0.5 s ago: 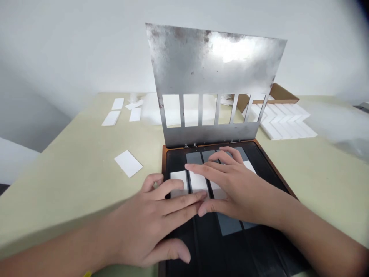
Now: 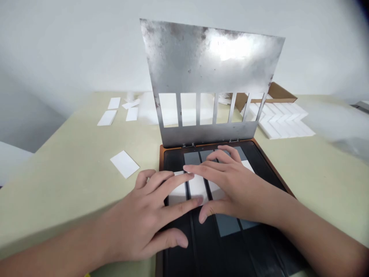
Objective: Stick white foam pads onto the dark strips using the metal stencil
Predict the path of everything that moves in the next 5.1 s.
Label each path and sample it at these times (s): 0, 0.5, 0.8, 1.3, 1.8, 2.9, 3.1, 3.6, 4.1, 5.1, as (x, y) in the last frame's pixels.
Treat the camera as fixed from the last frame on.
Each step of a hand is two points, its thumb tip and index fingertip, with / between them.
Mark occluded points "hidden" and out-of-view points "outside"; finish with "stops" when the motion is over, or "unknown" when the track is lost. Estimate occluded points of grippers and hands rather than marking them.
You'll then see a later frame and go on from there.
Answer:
left hand: (185, 234)/(200, 202) (183, 220)/(194, 188) outside/(205, 222) (199, 254)/(203, 204) (193, 251)/(203, 202) (183, 221)/(202, 200) (182, 223)/(202, 202) (183, 224)/(202, 201) (184, 228)/(201, 200) (212, 209)/(215, 195)
right hand: (198, 224)/(186, 170) (197, 188)/(187, 171) (197, 183)/(189, 172) (197, 199)/(188, 175) (198, 187)/(188, 163) (205, 180)/(200, 186) (206, 181)/(200, 186) (205, 182)/(199, 187) (203, 183)/(200, 188) (225, 165)/(217, 165)

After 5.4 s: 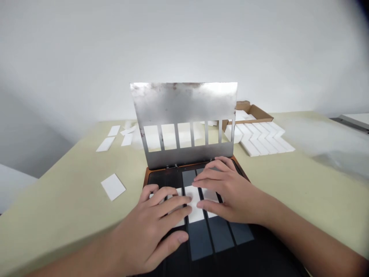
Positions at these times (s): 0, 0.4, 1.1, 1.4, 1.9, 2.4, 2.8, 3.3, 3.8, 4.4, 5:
left hand: (179, 228)/(192, 212) (182, 240)/(194, 221) (190, 255)/(194, 235) (190, 253)/(196, 234) (189, 256)/(195, 236) (189, 254)/(195, 236) (188, 252)/(194, 236) (189, 253)/(195, 237) (189, 253)/(195, 237) (190, 253)/(195, 236) (189, 256)/(193, 238)
right hand: (199, 204)/(194, 188) (199, 223)/(190, 191) stops

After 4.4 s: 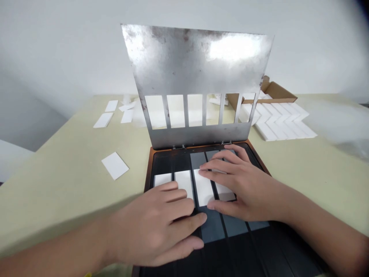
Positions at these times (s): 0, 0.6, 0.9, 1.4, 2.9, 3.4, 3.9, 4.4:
left hand: (201, 237)/(205, 219) (200, 241)/(203, 222) (202, 239)/(204, 220) (201, 241)/(204, 220) (200, 239)/(203, 222) (201, 250)/(207, 225) (197, 234)/(212, 213) (198, 222)/(211, 201)
right hand: (210, 205)/(201, 176) (210, 205)/(201, 176) (210, 205)/(201, 176) (211, 218)/(200, 175) (210, 204)/(200, 176) (211, 234)/(200, 176) (208, 214)/(200, 177) (207, 191)/(200, 178)

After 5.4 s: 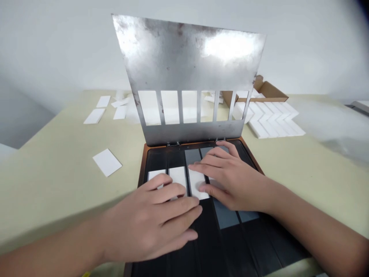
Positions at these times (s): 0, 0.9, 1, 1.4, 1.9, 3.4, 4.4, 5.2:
left hand: (193, 226)/(199, 210) (189, 205)/(197, 183) (189, 205)/(197, 183) (194, 218)/(203, 202) (196, 217)/(202, 199) (197, 223)/(205, 194) (197, 222)/(201, 188) (191, 211)/(198, 190)
right hand: (202, 187)/(191, 171) (196, 199)/(190, 170) (197, 190)/(190, 170) (198, 177)/(191, 171) (198, 200)/(191, 173) (200, 174)/(194, 177) (199, 174)/(196, 168) (204, 174)/(201, 180)

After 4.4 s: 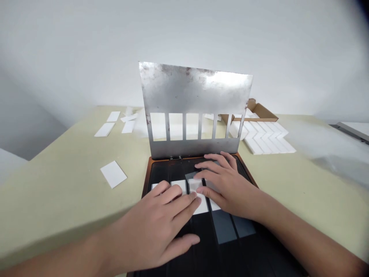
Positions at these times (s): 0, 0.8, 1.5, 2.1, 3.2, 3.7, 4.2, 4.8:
left hand: (198, 236)/(202, 201) (192, 224)/(199, 203) (192, 222)/(201, 202) (203, 221)/(203, 207) (213, 215)/(218, 204) (223, 253)/(228, 240) (219, 235)/(224, 213) (214, 226)/(217, 211)
right hand: (200, 187)/(197, 182) (204, 187)/(201, 193) (203, 192)/(201, 194) (216, 174)/(217, 185) (226, 240)/(208, 184) (218, 202)/(208, 185) (219, 218)/(207, 181) (218, 219)/(206, 179)

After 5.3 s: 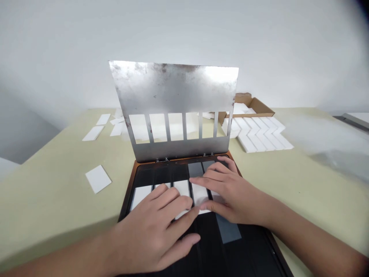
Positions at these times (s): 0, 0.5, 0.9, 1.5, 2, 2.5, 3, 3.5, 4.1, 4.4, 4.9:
left hand: (194, 232)/(200, 214) (201, 238)/(210, 214) (200, 237)/(206, 212) (200, 242)/(205, 212) (196, 228)/(205, 210) (194, 226)/(205, 209) (195, 228)/(205, 209) (196, 231)/(205, 209) (212, 209)/(206, 213) (216, 219)/(223, 207) (216, 216)/(223, 206)
right hand: (201, 205)/(191, 183) (206, 194)/(192, 185) (204, 189)/(190, 180) (201, 188)/(196, 183) (204, 190)/(200, 191) (206, 191)/(201, 192) (206, 192)/(201, 194) (206, 199)/(206, 205) (225, 170)/(218, 166) (225, 187)/(219, 181) (229, 239)/(211, 183)

